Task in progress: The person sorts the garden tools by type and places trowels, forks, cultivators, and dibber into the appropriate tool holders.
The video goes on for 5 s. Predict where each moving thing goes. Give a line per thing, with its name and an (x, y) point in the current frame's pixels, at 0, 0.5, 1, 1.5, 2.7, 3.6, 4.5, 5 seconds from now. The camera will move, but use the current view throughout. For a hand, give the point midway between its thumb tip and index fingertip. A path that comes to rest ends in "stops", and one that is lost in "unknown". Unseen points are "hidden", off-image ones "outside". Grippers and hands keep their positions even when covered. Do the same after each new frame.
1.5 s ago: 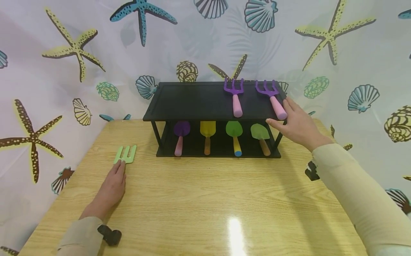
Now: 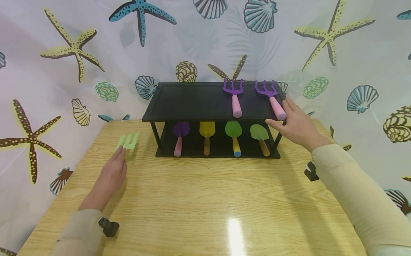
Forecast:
light green garden fork with wooden handle: (125, 148) (126, 135) (126, 119) (133, 106) (172, 96) (182, 98) (194, 97) (192, 98)
left hand: (130, 153) (131, 140) (132, 126) (138, 114) (175, 103) (186, 104) (200, 99) (190, 105)

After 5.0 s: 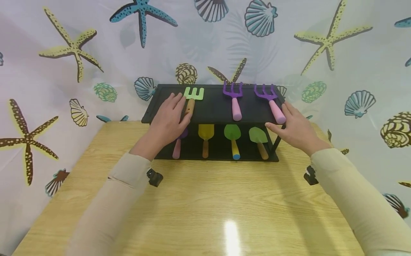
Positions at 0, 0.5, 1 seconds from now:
left hand: (190, 107) (175, 123) unknown

